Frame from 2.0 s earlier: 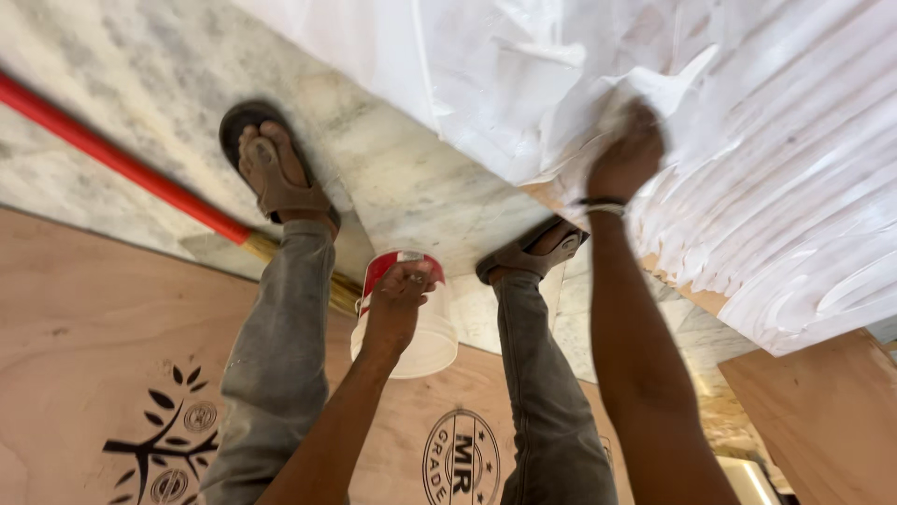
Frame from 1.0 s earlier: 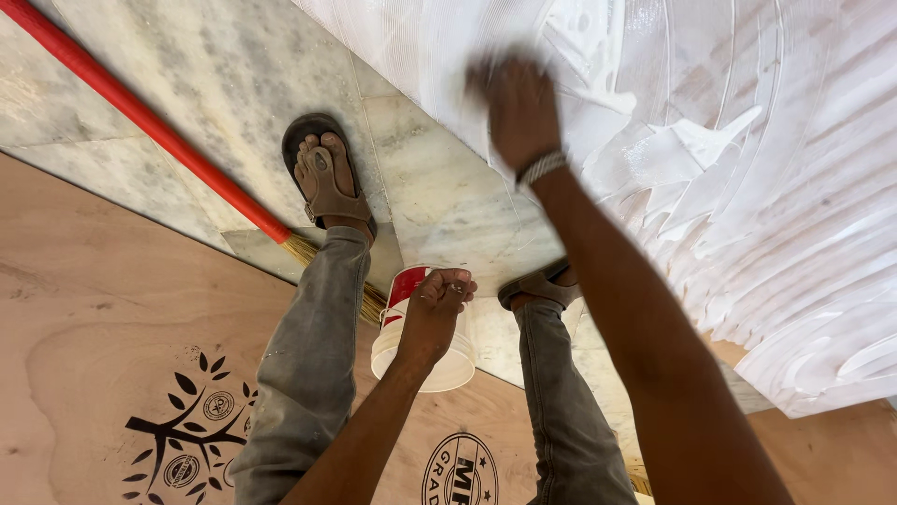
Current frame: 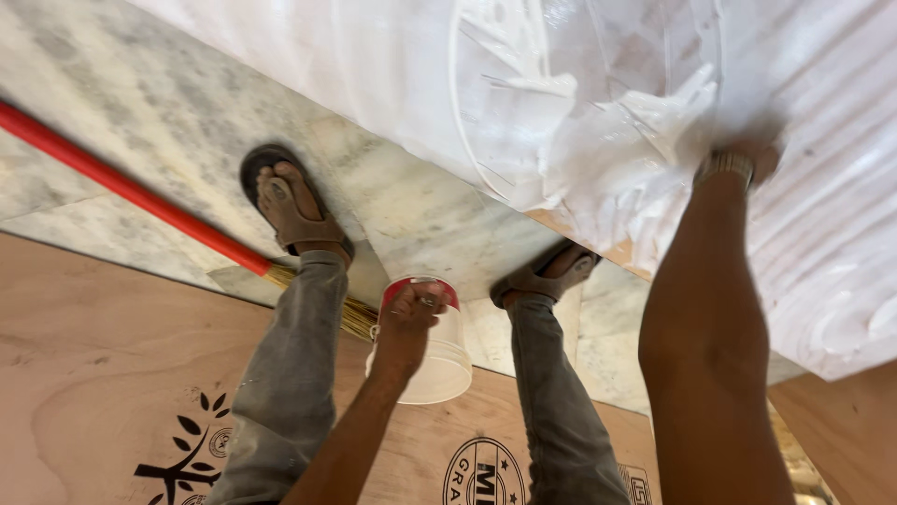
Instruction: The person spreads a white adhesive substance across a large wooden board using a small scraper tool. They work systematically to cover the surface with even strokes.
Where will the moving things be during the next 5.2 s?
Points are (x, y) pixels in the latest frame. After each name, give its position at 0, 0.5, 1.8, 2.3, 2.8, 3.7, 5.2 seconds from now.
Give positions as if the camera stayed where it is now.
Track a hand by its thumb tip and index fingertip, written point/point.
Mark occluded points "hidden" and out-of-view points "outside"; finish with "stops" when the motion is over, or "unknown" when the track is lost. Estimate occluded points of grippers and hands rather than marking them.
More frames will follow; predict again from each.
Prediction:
small white glue scraper: (732, 133) (462, 154) hidden (576, 250) (685, 260) (534, 103) (570, 108)
left hand: (435, 289)/(442, 295) (451, 293)/(457, 292) (568, 318)/(574, 318) (554, 311)/(560, 308) (579, 328)/(583, 326) (556, 311)/(562, 307) (551, 315)/(557, 317)
right hand: (764, 123)/(768, 123) (479, 172)/(450, 149) unknown

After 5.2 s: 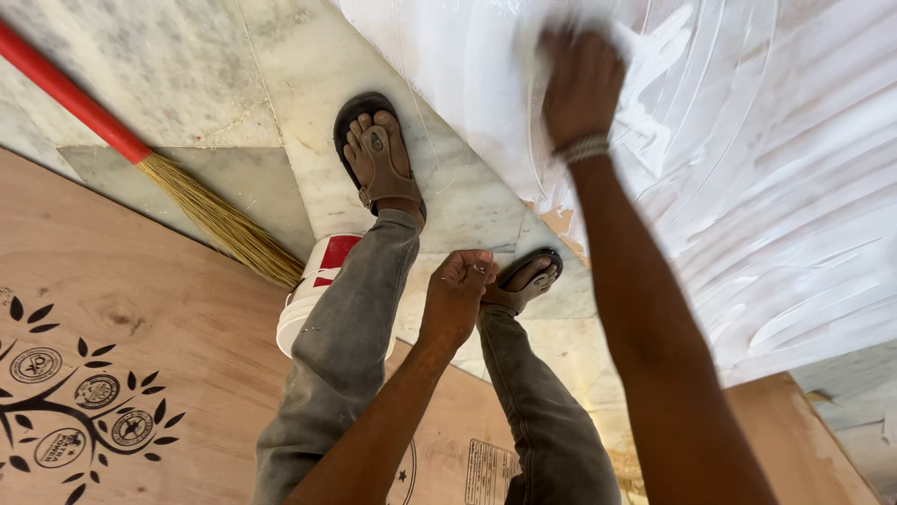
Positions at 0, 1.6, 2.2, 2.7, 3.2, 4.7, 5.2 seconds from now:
small white glue scraper: (547, 42) (569, 76) (659, 255) (674, 257) (599, 101) hidden (639, 273)
left hand: (487, 258)/(493, 265) (535, 299)/(538, 301) (575, 352)/(573, 351) (569, 340)/(559, 337) (565, 323)/(566, 322) (562, 314)/(561, 315) (571, 340)/(568, 339)
right hand: (581, 69)/(586, 39) (560, 124)/(561, 100) (660, 276)/(648, 264) (673, 257)/(674, 255) (611, 116)/(607, 85) unknown

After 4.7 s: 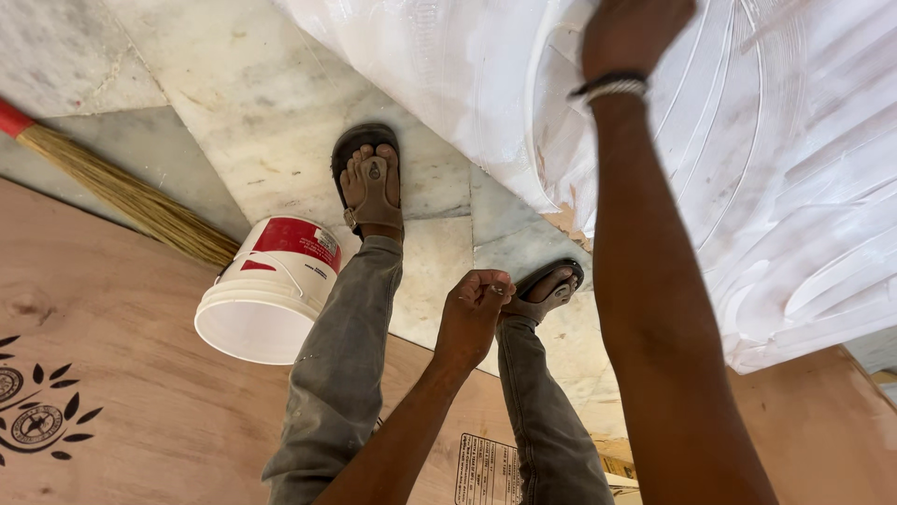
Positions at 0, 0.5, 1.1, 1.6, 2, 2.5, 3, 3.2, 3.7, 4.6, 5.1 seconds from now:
small white glue scraper: hidden (621, 230) (693, 306) (764, 22) (575, 147) (671, 243) (647, 288) (705, 274) (836, 62) (684, 176) (638, 241)
left hand: (501, 278)/(505, 281) (528, 314)/(529, 313) (528, 327)/(526, 323) (526, 295)/(525, 297) (531, 303)/(529, 306) (521, 322)/(517, 321) (557, 347)/(543, 339) (592, 353)/(579, 343) (494, 325)/(502, 307) (732, 425)/(718, 359) (560, 200)/(537, 169)

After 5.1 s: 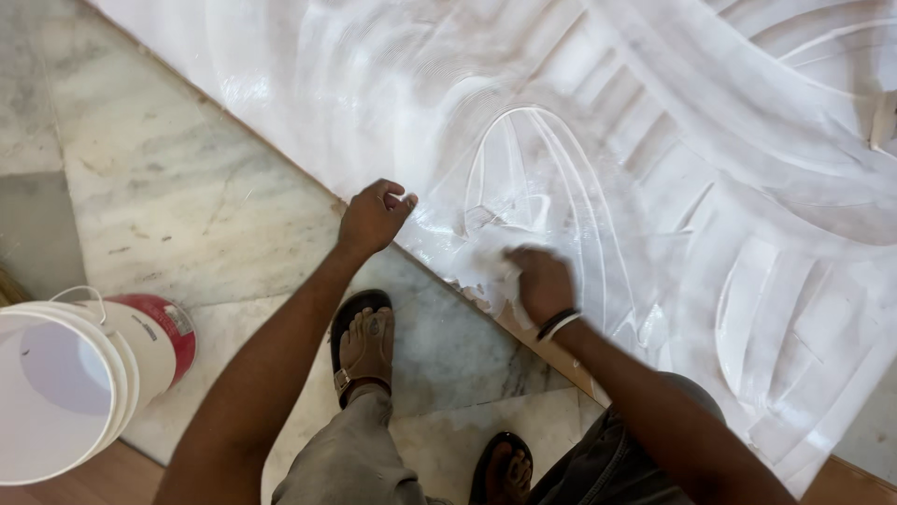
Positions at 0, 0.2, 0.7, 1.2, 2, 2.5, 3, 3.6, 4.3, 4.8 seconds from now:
small white glue scraper: (505, 258) (629, 144) (446, 296) (507, 130) (496, 200) (559, 148) (530, 361) (601, 290) (543, 123) (616, 308)
left hand: (409, 202)/(390, 191) (346, 188)/(317, 189) (370, 190)/(359, 209) (394, 223)/(360, 215) (423, 239)/(368, 225) (416, 236)/(372, 225) (420, 208)/(370, 195) (428, 236)/(377, 202) (377, 353)/(350, 303) (598, 298)/(568, 241)
right hand: (529, 271)/(513, 253) (615, 170)/(622, 145) (468, 297)/(444, 278) (521, 152)/(509, 131) (516, 222)/(504, 199) (563, 167)/(556, 154) (538, 363)/(522, 335) (628, 302)/(605, 290) (554, 140)/(548, 126) (624, 317)/(611, 295)

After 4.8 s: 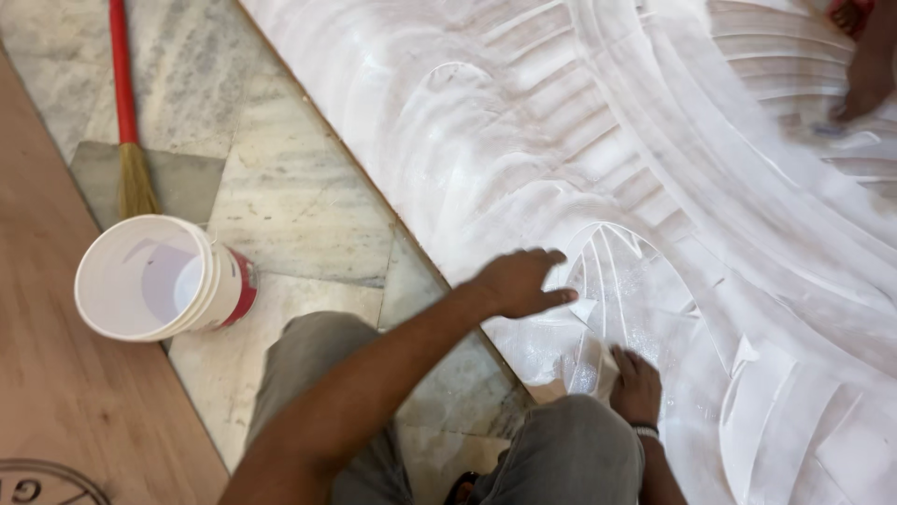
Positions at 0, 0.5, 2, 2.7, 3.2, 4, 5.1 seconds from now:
small white glue scraper: (610, 365) outside (565, 230) (604, 458) (761, 465) (539, 421) (626, 190)
left hand: (568, 302)/(557, 261) (617, 336)/(606, 313) (490, 288)/(475, 270) (596, 351)/(575, 326) (514, 304)/(500, 280) (556, 320)/(541, 297) (461, 307)/(446, 282)
right hand: (616, 375)/(607, 351) outside/(710, 496) (578, 249)/(574, 230) (631, 481)/(624, 448) (768, 453)/(804, 481) (548, 439)/(538, 402) (621, 215)/(631, 212)

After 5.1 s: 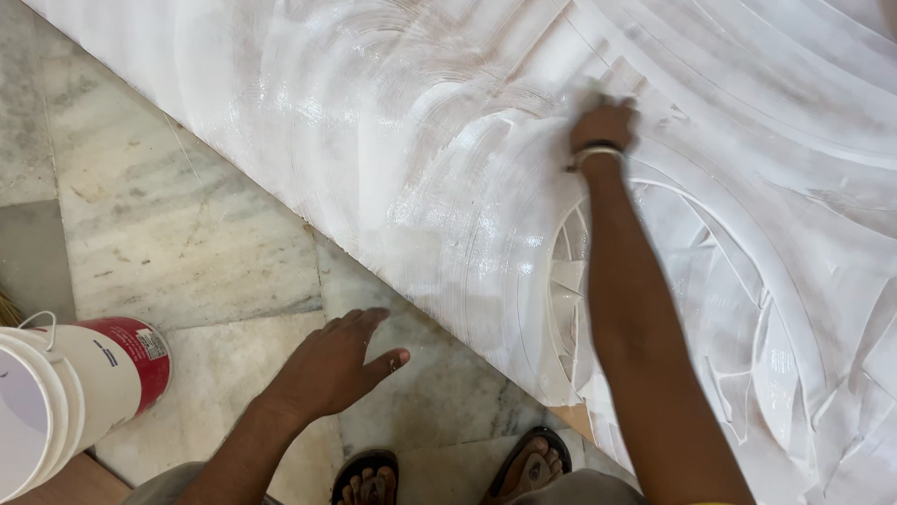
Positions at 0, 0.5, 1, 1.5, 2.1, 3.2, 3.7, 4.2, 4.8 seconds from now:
small white glue scraper: (591, 98) (490, 381) (618, 487) (816, 376) (550, 415) (686, 215) (601, 448) (692, 466) (649, 416)
left hand: (401, 355)/(379, 313) (463, 282)/(419, 238) (628, 387)/(597, 342) (508, 294)/(480, 268) (553, 299)/(521, 272) (468, 286)/(441, 259) (600, 346)/(571, 313) (593, 361)/(567, 327) (561, 345)/(536, 308)
right hand: (591, 134)/(603, 125) (513, 390)/(495, 364) outside/(641, 476) (800, 379)/(826, 393) (559, 430)/(541, 392) (681, 246)/(692, 226) (613, 463)/(605, 433) (687, 493)/(693, 465) (643, 443)/(648, 421)

